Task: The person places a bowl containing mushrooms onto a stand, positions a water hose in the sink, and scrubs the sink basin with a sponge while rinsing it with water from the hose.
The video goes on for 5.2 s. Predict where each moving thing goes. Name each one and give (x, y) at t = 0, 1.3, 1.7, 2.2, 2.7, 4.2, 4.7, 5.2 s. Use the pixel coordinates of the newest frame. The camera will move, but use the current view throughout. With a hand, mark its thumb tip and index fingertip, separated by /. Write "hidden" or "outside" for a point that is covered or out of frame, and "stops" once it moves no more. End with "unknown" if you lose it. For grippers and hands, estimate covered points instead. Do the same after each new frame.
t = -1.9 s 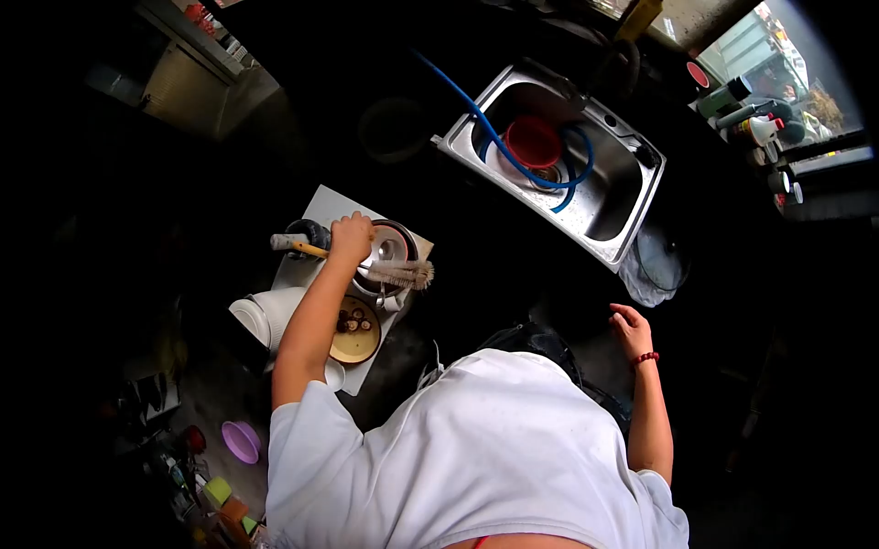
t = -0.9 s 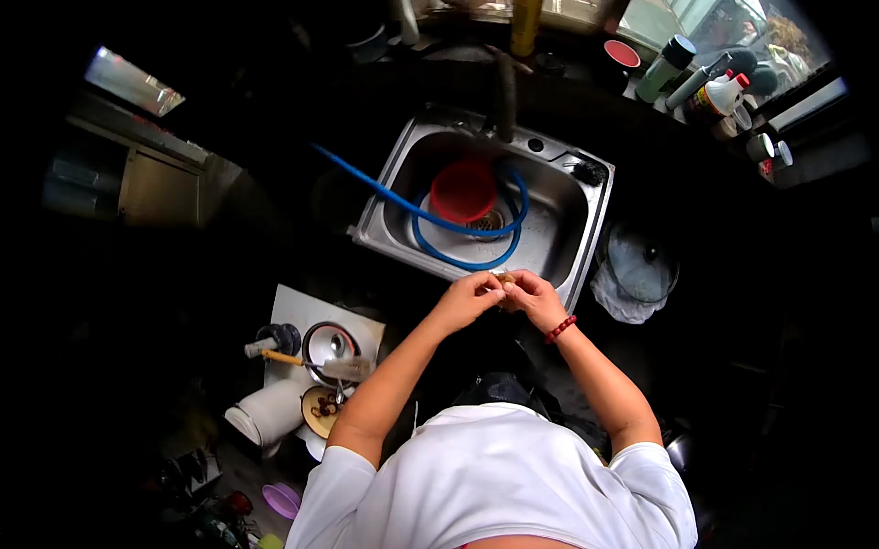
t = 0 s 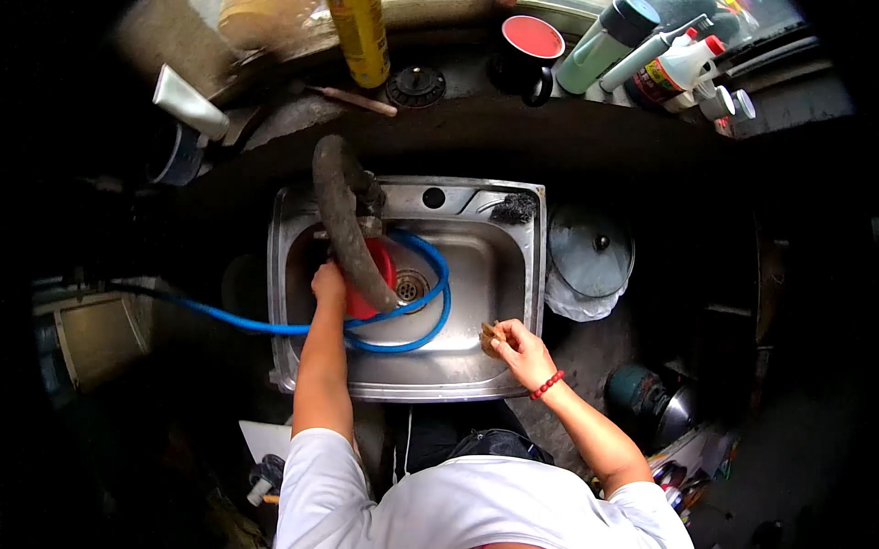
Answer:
tan scrubbing sponge: (489, 339) (510, 215) (480, 333) (484, 309) (521, 199) hidden (493, 183) (537, 222)
blue corrugated water hose: (349, 324) (390, 363) (386, 363) (376, 370) (382, 369) (393, 357) (405, 357) (381, 355)
steel wool scourer: (512, 210) hidden (470, 335) (464, 308) hidden hidden hidden hidden
left hand: (334, 268)/(331, 264) (399, 302)/(395, 290) (401, 270)/(397, 281) (378, 284)/(384, 296) (392, 265)/(396, 274) (424, 240)/(427, 248) (448, 254)/(453, 254) (480, 275)/(481, 270)
right hand: (494, 342)/(499, 332) (515, 218)/(518, 209) (486, 340)/(486, 326) (473, 316)/(479, 308) (510, 215)/(521, 195) (469, 205)/(460, 194) (495, 192)/(494, 181) (540, 227)/(543, 223)

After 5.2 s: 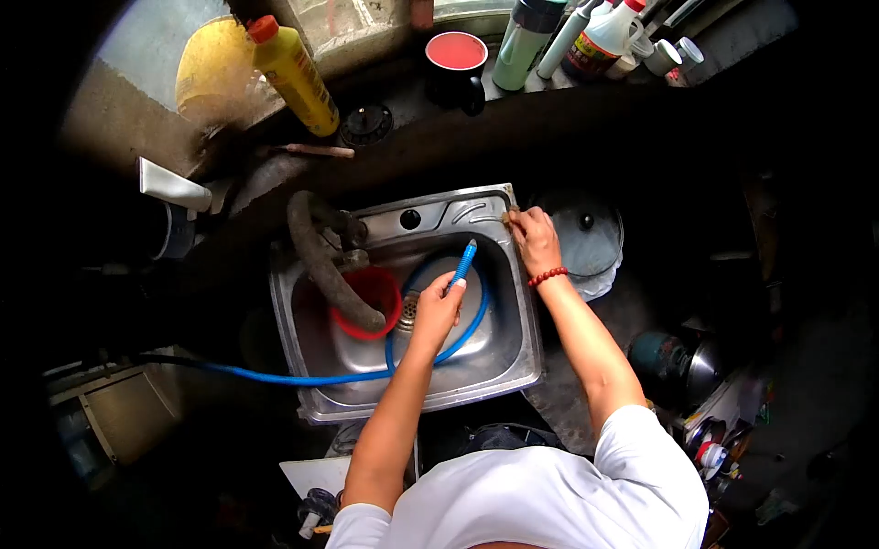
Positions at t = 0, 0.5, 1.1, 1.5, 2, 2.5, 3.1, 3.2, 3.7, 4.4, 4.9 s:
tan scrubbing sponge: (508, 218) (505, 217) (454, 217) (487, 207) (451, 222) (508, 297) (502, 239) (502, 243) (508, 291) (524, 367) (527, 336)
blue corrugated water hose: (391, 372) (401, 373) (401, 374) (397, 378) (400, 375) (389, 377) (385, 381) (385, 383) (384, 385) (382, 386) (393, 395)
left hand: (463, 280)/(465, 275) (473, 281)/(472, 274) (453, 299)/(454, 295) (435, 290)/(438, 284) (453, 295)/(453, 286) (478, 338)/(474, 323) (471, 354)/(469, 338) (469, 357)/(468, 340) (478, 370)/(481, 353) (481, 381)/(489, 370) (475, 382)/(489, 370)
right hand: (513, 223)/(514, 218) (506, 223)/(506, 220) (464, 220)/(461, 217) (489, 207)/(486, 205) (464, 227)/(455, 225) (519, 298)/(516, 293) (513, 240)/(506, 238) (521, 239)/(509, 239) (522, 296)/(516, 293) (539, 371)/(534, 364) (542, 332)/(539, 328)

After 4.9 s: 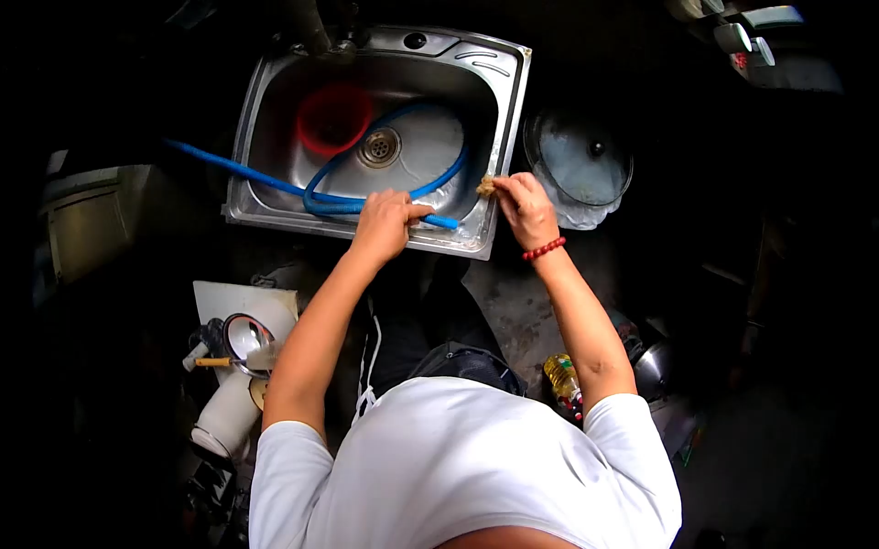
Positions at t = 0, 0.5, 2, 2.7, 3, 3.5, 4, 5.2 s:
tan scrubbing sponge: (486, 187) (413, 236) (475, 192) (464, 211) (461, 217) (370, 79) (384, 85) (361, 68)
blue corrugated water hose: (313, 196) (287, 187) (286, 191) (297, 195) (294, 196) (278, 196) (287, 199) (290, 199)
left hand: (408, 219)/(429, 212) (368, 208)/(385, 202) (384, 188)/(389, 180) (393, 159)/(391, 152) (376, 160)/(375, 152) (337, 131)/(333, 126) (347, 123)/(339, 121) (346, 102)/(345, 102)
right hand: (504, 192)/(502, 183) (426, 244)/(425, 236) (475, 175)/(483, 175) (457, 118)/(468, 118) (464, 208)/(471, 209) (383, 86)/(377, 79) (397, 97)/(386, 86) (373, 76)/(359, 74)

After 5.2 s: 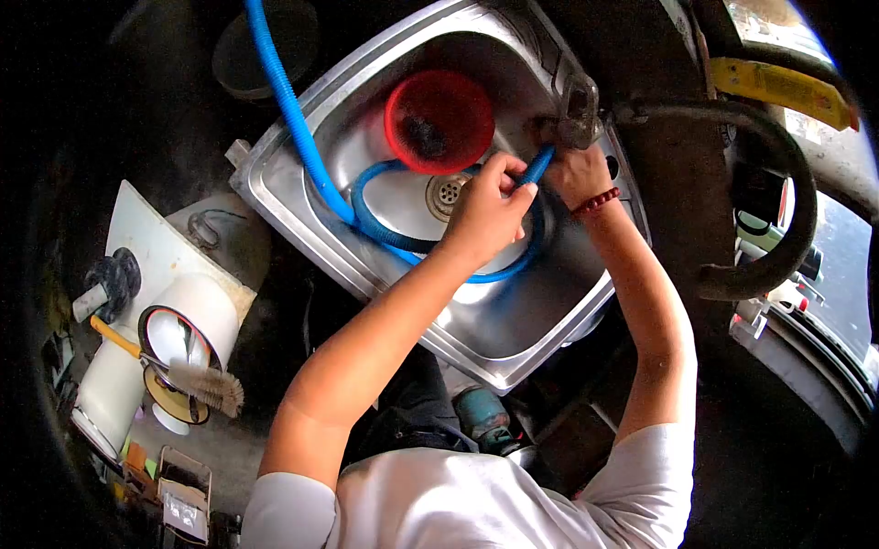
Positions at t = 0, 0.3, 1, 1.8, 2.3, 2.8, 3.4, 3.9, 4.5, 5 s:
tan scrubbing sponge: (545, 130) (580, 204) (588, 155) (547, 236) (519, 267) (446, 291) (478, 250) (504, 216) (437, 269) (415, 266)
blue corrugated water hose: (352, 220) (359, 224) (371, 225) (357, 214) (360, 189) (364, 171) (361, 179) (372, 175) (362, 168) (372, 166)
left hand: (533, 187)/(524, 176) (549, 197)/(541, 187) (539, 194)/(532, 187) (492, 247)/(490, 235) (474, 260)/(481, 247) (451, 247)/(459, 242) (470, 226)/(476, 206) (481, 212)/(485, 191) (475, 221)/(489, 200) (451, 222)/(478, 211)
right hand: (547, 152)/(537, 134) (589, 221)/(576, 198) (601, 171)/(592, 149) (540, 249)/(544, 251) (520, 280)/(523, 280) (455, 296)/(456, 300) (530, 243)/(526, 243) (500, 220)/(501, 217) (444, 275)/(442, 273) (417, 265)/(413, 274)

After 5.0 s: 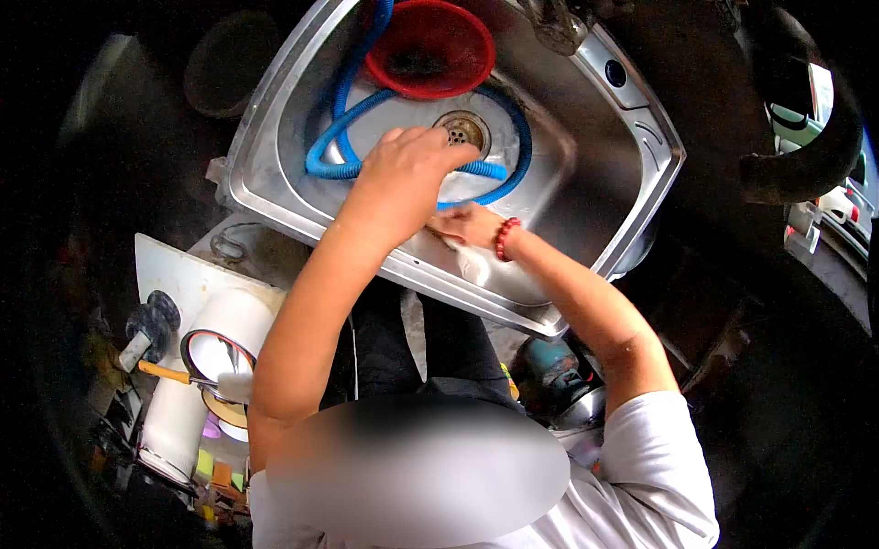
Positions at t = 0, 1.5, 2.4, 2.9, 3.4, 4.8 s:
tan scrubbing sponge: (434, 224) (460, 260) (487, 303) (531, 276) (577, 245) (226, 212)
blue corrugated water hose: (341, 137) (373, 117) (386, 109) (408, 175) (433, 216) (375, 85)
left hand: (442, 169)/(470, 150) (408, 201)/(424, 201) (408, 177)/(445, 173) (488, 196)/(494, 171) (496, 263)/(496, 259) (491, 280)/(508, 286)
right hand: (434, 223)/(436, 232) (472, 276)/(466, 270) (526, 321)/(486, 291) (469, 310)/(440, 276) (601, 263)/(589, 247) (244, 222)/(245, 209)

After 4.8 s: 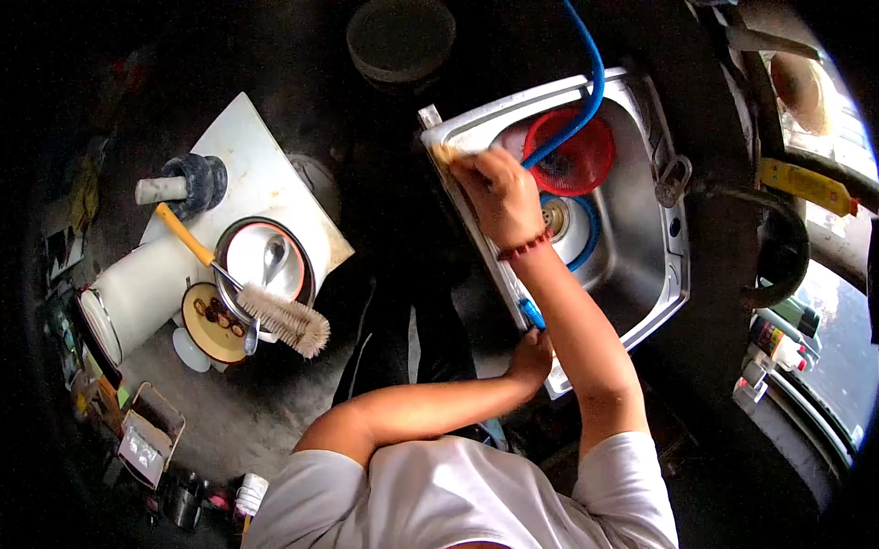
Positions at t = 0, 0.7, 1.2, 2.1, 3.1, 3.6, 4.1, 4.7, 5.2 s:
tan scrubbing sponge: (446, 154) (433, 118) (479, 125) (515, 117) (595, 99) (558, 111) (639, 87) (655, 103) (650, 86)
blue corrugated water hose: (543, 151) (549, 143) (560, 130) (513, 176) (557, 157) (538, 156) (552, 118) (546, 97) (551, 101)
left hand: (549, 326)/(551, 337) (538, 278)/(548, 289) (510, 235)/(520, 250) (516, 233)/(523, 250) (546, 229)/(548, 250) (577, 179)/(575, 204) (599, 122)/(594, 149) (594, 107)/(590, 133) (604, 115)/(598, 141)
right hand: (459, 173)/(464, 165) (445, 138)/(438, 123) (497, 143)/(483, 134) (536, 126)/(522, 116) (595, 104)/(599, 96) (567, 115)/(570, 105) (630, 95)/(639, 89) (649, 111)/(655, 96) (624, 86)/(650, 86)

